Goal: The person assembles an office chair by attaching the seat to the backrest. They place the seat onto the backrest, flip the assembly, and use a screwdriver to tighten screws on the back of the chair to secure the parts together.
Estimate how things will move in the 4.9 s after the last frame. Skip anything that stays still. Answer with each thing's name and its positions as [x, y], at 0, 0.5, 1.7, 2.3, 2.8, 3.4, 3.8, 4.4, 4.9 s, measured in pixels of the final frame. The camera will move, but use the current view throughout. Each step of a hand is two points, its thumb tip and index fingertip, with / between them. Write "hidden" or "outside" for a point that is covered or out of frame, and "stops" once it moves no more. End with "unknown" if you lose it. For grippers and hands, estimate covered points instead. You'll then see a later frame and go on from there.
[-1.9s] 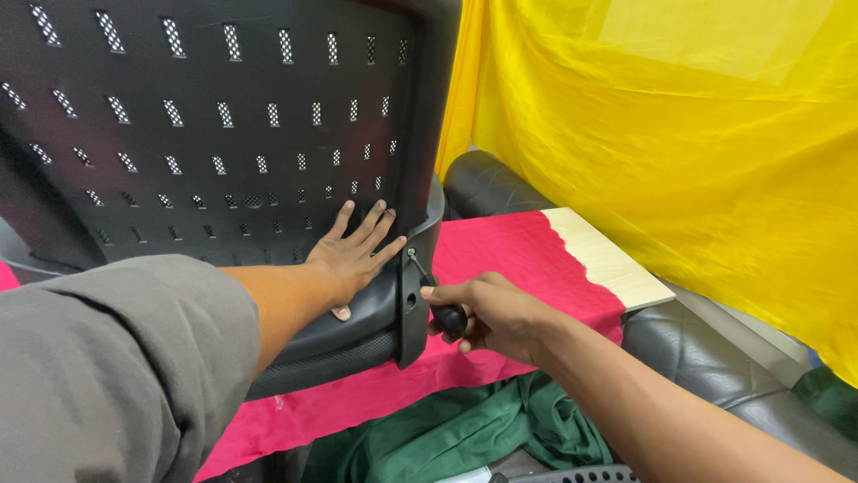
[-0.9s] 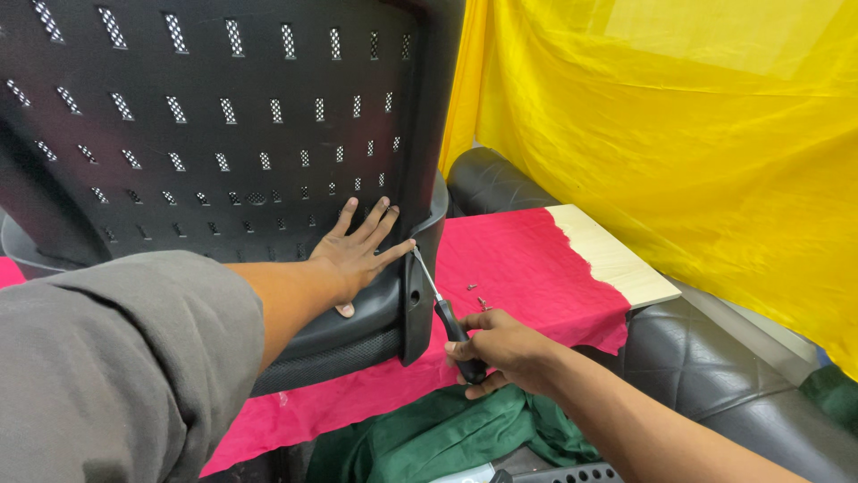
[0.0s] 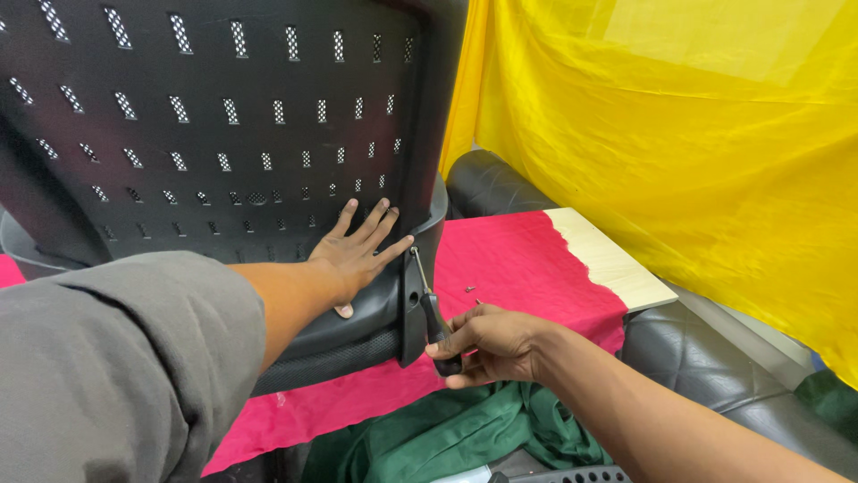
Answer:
black-handled screwdriver: [430, 305] [433, 309] [456, 321] [456, 316] [453, 316] [459, 309] [499, 290] [535, 279] [549, 286]
small metal screw: [413, 250] [421, 248] hidden hidden hidden hidden hidden [490, 283] [503, 299]
left hand: [342, 319]/[413, 237] [391, 276]/[404, 247] [411, 249]/[410, 248] [403, 252]/[403, 254] [411, 260]/[400, 252] [409, 260]/[402, 254] [439, 268]/[427, 272] [489, 269]/[485, 281] [498, 294]/[499, 294]
right hand: [434, 348]/[435, 345] [440, 359]/[446, 332] [469, 373]/[467, 352] [461, 366]/[460, 348] [460, 363]/[458, 346] [462, 355]/[463, 348] [473, 315]/[480, 314] [495, 293]/[494, 293] [512, 296]/[506, 298]

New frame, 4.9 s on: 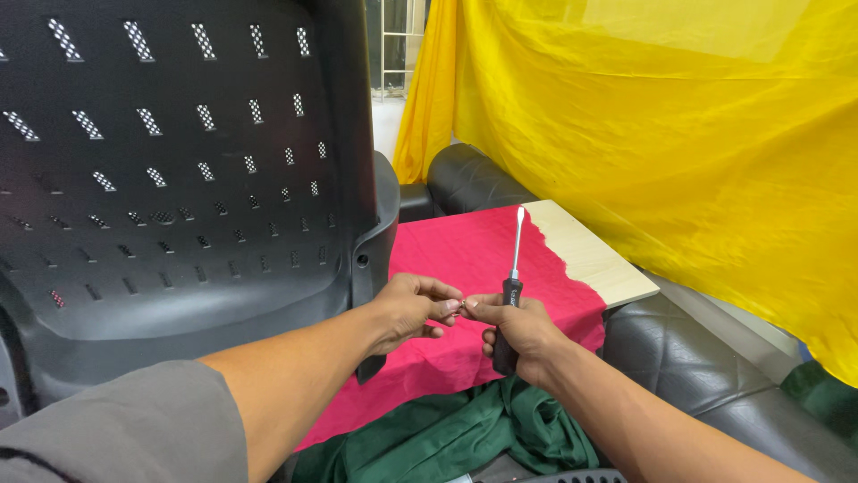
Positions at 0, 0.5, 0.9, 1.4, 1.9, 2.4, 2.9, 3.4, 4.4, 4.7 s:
black-handled screwdriver: [512, 290] [507, 291] [514, 274] [496, 282] [489, 290] [492, 292] [453, 306] [401, 358] [377, 372] [379, 373]
small metal screw: [461, 307] [469, 305] [480, 288] [472, 300] [464, 308] [456, 313] stops
left hand: [458, 301]/[461, 300] [406, 321]/[406, 320] [391, 329]/[407, 295] [395, 323]/[409, 261] [394, 320]/[414, 255] [390, 311]/[403, 250] [380, 305]/[352, 257] [364, 322]/[346, 267] [361, 321]/[347, 271] [363, 321]/[350, 275]
right hand: [473, 303]/[468, 304] [471, 309]/[474, 310] [484, 291]/[485, 289] [476, 301]/[478, 302] [472, 312]/[473, 313] [479, 309]/[477, 314] [439, 332]/[441, 322] [397, 389]/[400, 387] [371, 397]/[368, 397] [368, 397]/[371, 387]

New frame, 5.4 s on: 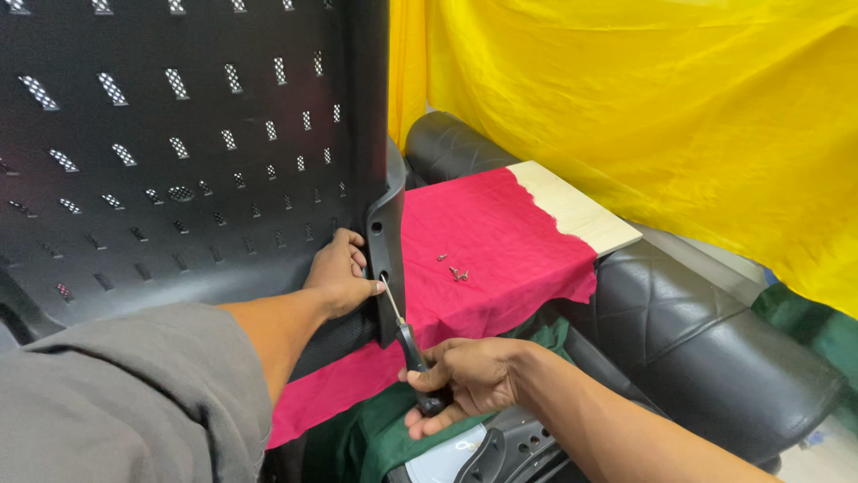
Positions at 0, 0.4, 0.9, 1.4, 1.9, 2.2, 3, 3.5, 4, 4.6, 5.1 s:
black-handled screwdriver: [406, 338] [416, 327] [422, 327] [417, 330] [416, 331] [418, 330] [421, 327] [424, 327] [419, 333] stops
right hand: [411, 376]/[411, 384] [440, 366]/[437, 380] [445, 373]/[451, 381] [438, 377]/[448, 383] [433, 381]/[444, 388] [434, 382]/[450, 385] [455, 373]/[461, 381] [454, 369]/[460, 378] [442, 386]/[446, 385] [436, 399]/[437, 387] [434, 393]/[442, 391]

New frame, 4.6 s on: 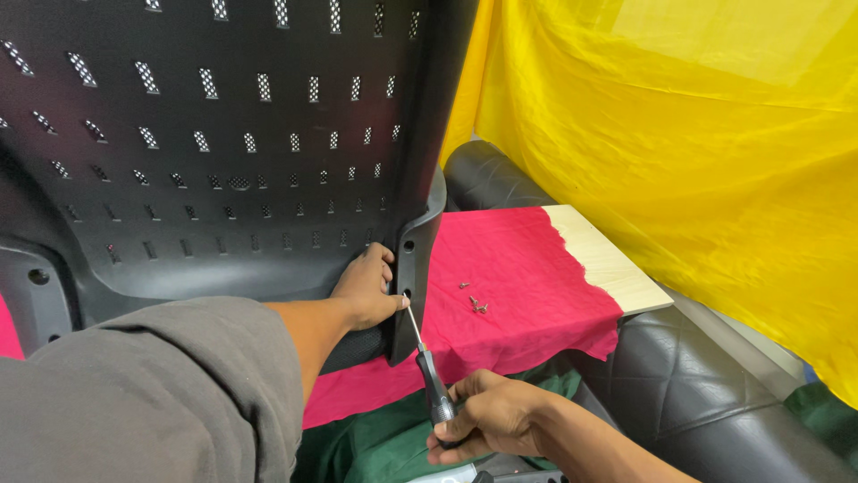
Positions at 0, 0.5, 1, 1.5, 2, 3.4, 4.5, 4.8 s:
right hand: [437, 430]/[439, 419] [436, 424]/[444, 424] [427, 410]/[443, 419] [433, 426]/[441, 417] [441, 421]/[441, 421] [448, 420]/[445, 426] [446, 416]/[449, 397] [442, 409]/[449, 396]

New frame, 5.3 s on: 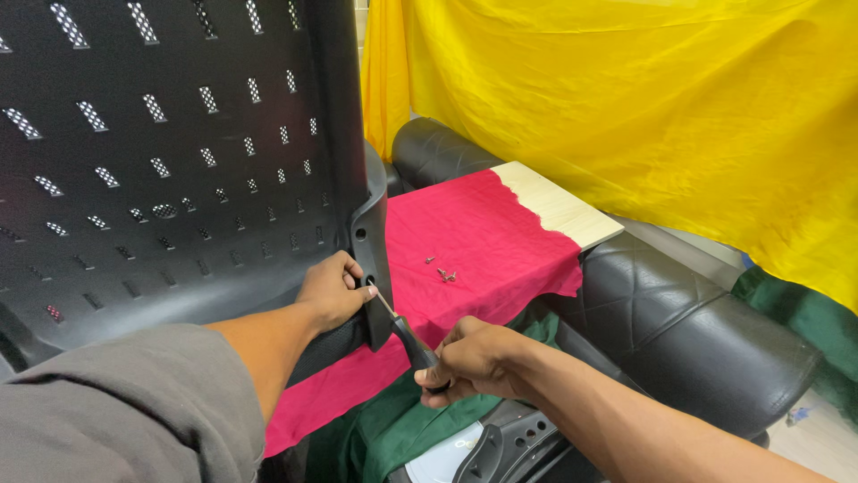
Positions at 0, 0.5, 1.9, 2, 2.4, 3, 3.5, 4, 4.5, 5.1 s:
left hand: [372, 291]/[354, 279] [373, 294]/[356, 278] [385, 286]/[371, 293] [386, 285]/[372, 292] [384, 283]/[371, 290] [381, 280]/[372, 290] [383, 282]/[368, 291] stops
right hand: [419, 375]/[430, 380] [413, 370]/[438, 373] [410, 329]/[408, 347] [405, 342]/[415, 351] [417, 317]/[413, 328] [418, 309]/[412, 318] [410, 340]/[402, 306] [414, 324]/[420, 334] [417, 313]/[413, 321] [416, 313]/[415, 331]

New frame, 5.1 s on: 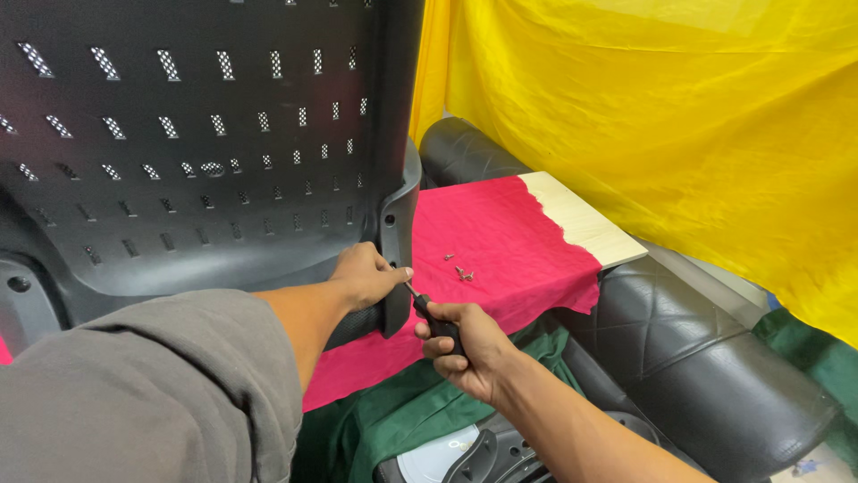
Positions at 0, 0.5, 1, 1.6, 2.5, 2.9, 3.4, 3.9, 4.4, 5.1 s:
right hand: [434, 304]/[431, 321] [435, 300]/[435, 320] [422, 315]/[410, 310] [419, 327]/[418, 335] [425, 323]/[420, 312] [427, 313]/[417, 314] [432, 314]/[415, 303] [426, 322]/[422, 318] [438, 294]/[424, 304] [431, 314]/[423, 306]

